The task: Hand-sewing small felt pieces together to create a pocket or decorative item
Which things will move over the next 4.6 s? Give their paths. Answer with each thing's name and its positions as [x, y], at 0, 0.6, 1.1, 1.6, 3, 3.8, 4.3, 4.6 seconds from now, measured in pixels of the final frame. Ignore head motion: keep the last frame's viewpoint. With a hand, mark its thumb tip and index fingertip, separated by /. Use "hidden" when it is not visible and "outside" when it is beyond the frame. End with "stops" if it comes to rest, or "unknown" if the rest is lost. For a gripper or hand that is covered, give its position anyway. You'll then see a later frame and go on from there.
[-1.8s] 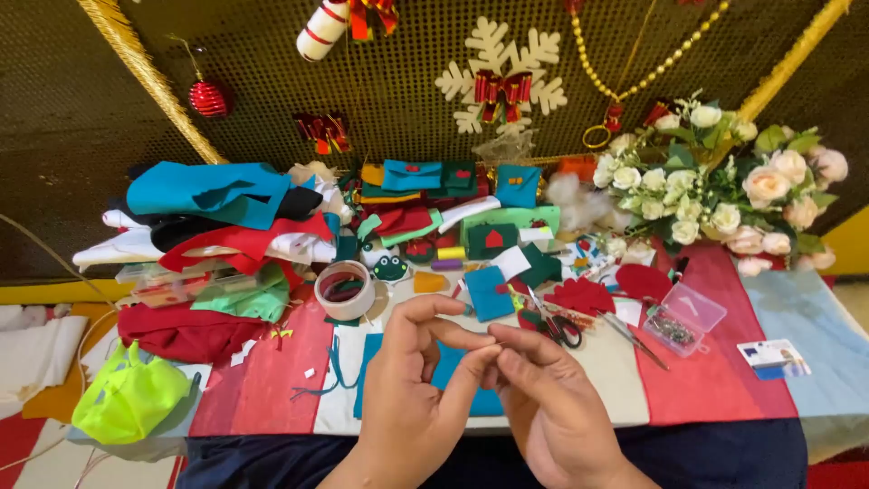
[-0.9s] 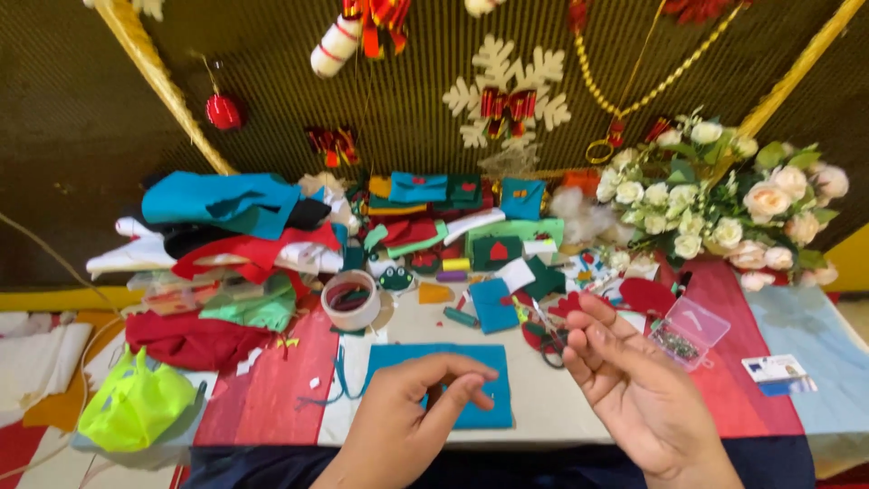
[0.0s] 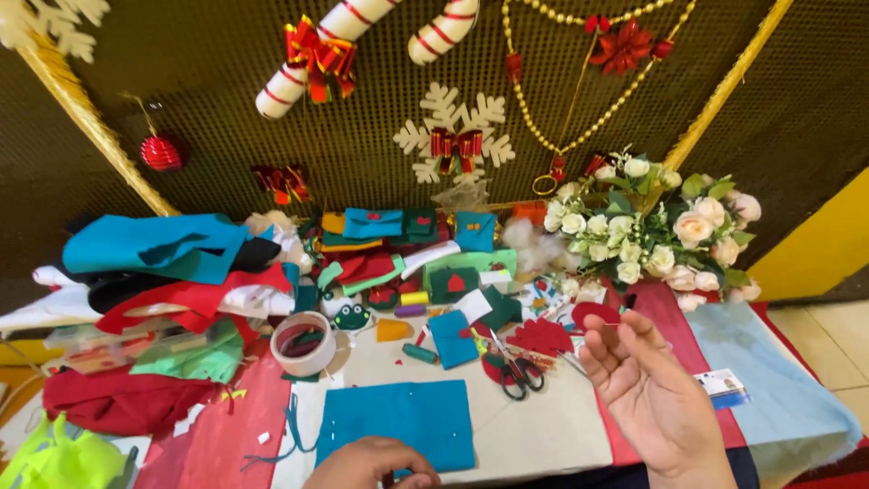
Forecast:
sewing needle: [610, 323] [683, 301] hidden hidden hidden hidden hidden hidden
thin teal sewing thread: [523, 412] [525, 407] [538, 411] [518, 426] [517, 410] [502, 403] [493, 375] [490, 378]
left hand: [429, 480]/outside [375, 462]/[387, 474] [334, 454]/[344, 467] [369, 451]/[389, 472] [364, 487]/outside [366, 476]/outside [366, 412]/[408, 414] [386, 407]/[429, 410]
right hand: [633, 334]/[626, 316] [682, 315]/[672, 298] [777, 330]/[773, 321] [664, 351]/[651, 323] [673, 349]/[663, 344] [659, 331]/[652, 328] [589, 373]/[581, 373] [549, 387]/[543, 353]

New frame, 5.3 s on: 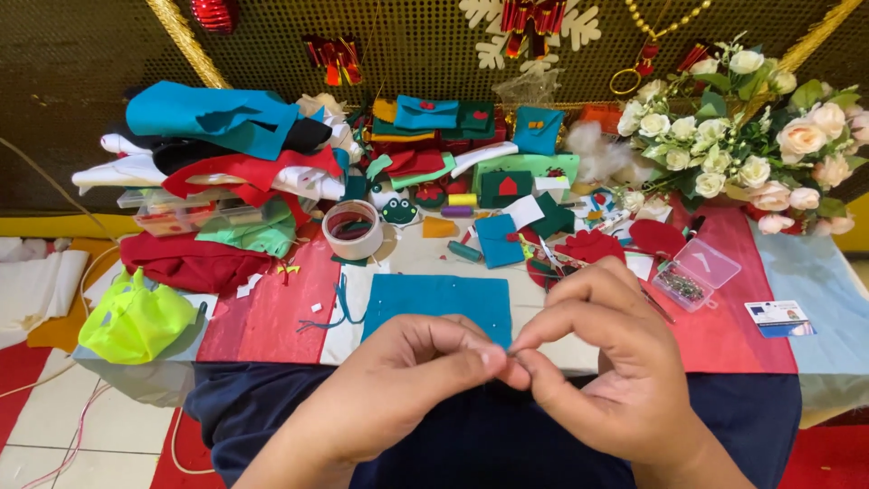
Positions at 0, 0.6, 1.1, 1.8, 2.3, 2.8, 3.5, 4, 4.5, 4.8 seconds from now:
thin teal sewing thread: [511, 355] [543, 340] [537, 345] [523, 351] [547, 342] [556, 325] [584, 314] [551, 340] [527, 317] [523, 310]
left hand: [489, 355]/[509, 375] [507, 388]/[512, 364] [504, 350]/[519, 343] [487, 353]/[488, 353] [489, 352]/[492, 353] [459, 319]/[464, 299] [437, 283]/[456, 255] [559, 361]/[546, 331] [482, 313]/[490, 330] [449, 278]/[479, 285]
right hand: [525, 361]/[523, 351] [576, 340]/[570, 334] [565, 352]/[563, 343] [564, 366]/[559, 361] [592, 362]/[585, 351] [595, 346]/[589, 333] [635, 342]/[624, 328] [579, 359]/[572, 346] [571, 338]/[567, 326] [571, 334]/[569, 325]

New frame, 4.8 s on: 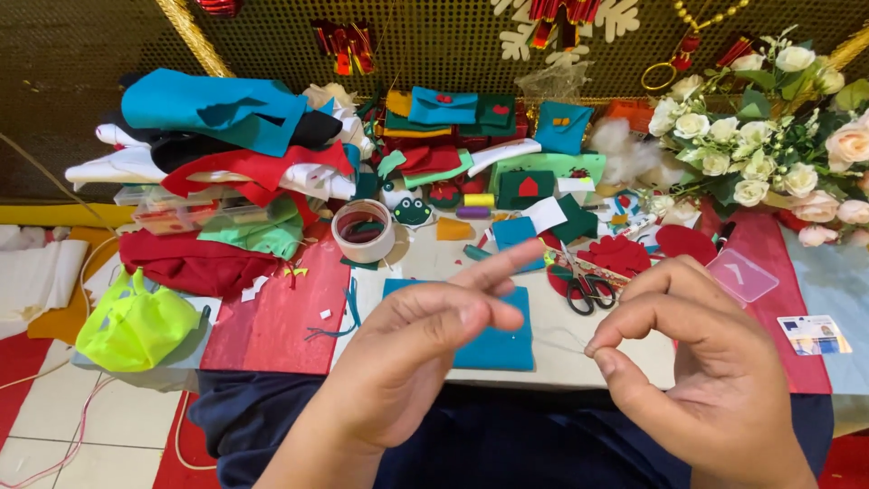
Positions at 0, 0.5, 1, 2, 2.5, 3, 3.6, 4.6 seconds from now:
thin teal sewing thread: [557, 345] [569, 367] [553, 334] [552, 339] [501, 368] [480, 371] [494, 370] [523, 337]
left hand: [478, 316]/[512, 325] [569, 386]/[559, 361] [485, 313]/[515, 337] [429, 271]/[455, 299] [426, 266]/[452, 269] [440, 268]/[461, 257] [468, 282]/[464, 285] [505, 337]/[489, 346]
right hand: [604, 365]/[603, 356] [590, 381]/[588, 375] [596, 367]/[592, 365] [580, 363]/[575, 361] [539, 387]/[536, 385] [518, 407]/[517, 406] [552, 367]/[550, 366] [546, 355]/[546, 347]

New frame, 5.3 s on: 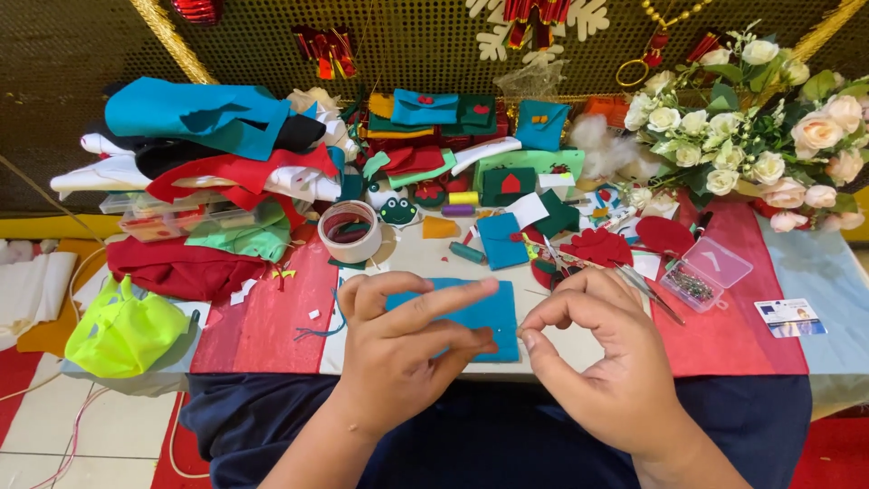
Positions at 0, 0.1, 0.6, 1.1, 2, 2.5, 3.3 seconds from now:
left hand: [489, 331]/[480, 348] [490, 332]/[471, 354] [483, 336]/[479, 343] [468, 327]/[483, 319] [475, 348]/[427, 360] [462, 344]/[428, 351] [393, 305]/[403, 290]
right hand: [530, 343]/[530, 339] [525, 348]/[526, 343] [533, 340]/[532, 336] [536, 341]/[535, 338] [554, 329]/[550, 324] [553, 334]/[552, 336] [615, 387]/[616, 383]

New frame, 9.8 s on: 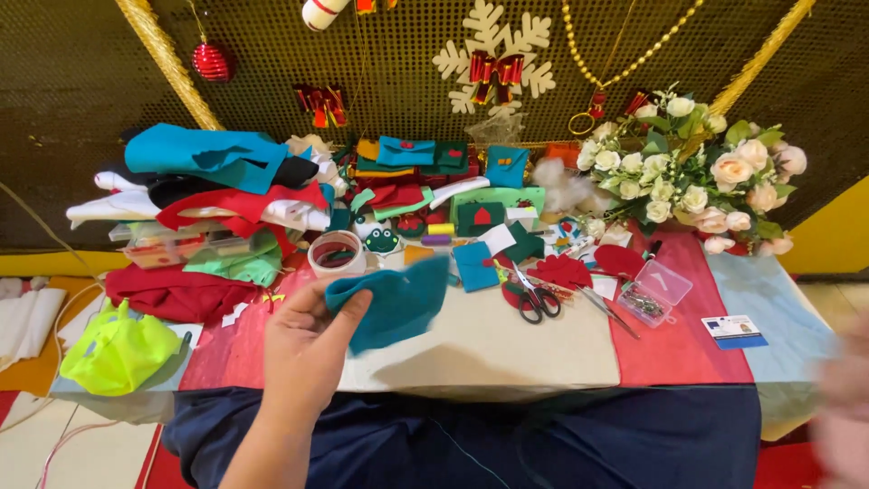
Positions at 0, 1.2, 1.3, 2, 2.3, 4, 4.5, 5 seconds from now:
folded teal felt rectangle: [391, 302] [491, 410] [493, 415] [503, 446] [513, 457] [445, 459] outside outside
left hand: [363, 304]/[359, 288] [493, 423]/[467, 391] [492, 425]/[471, 403] [500, 427]/[493, 414] [504, 442]/[502, 434] [456, 437]/[449, 418] outside outside

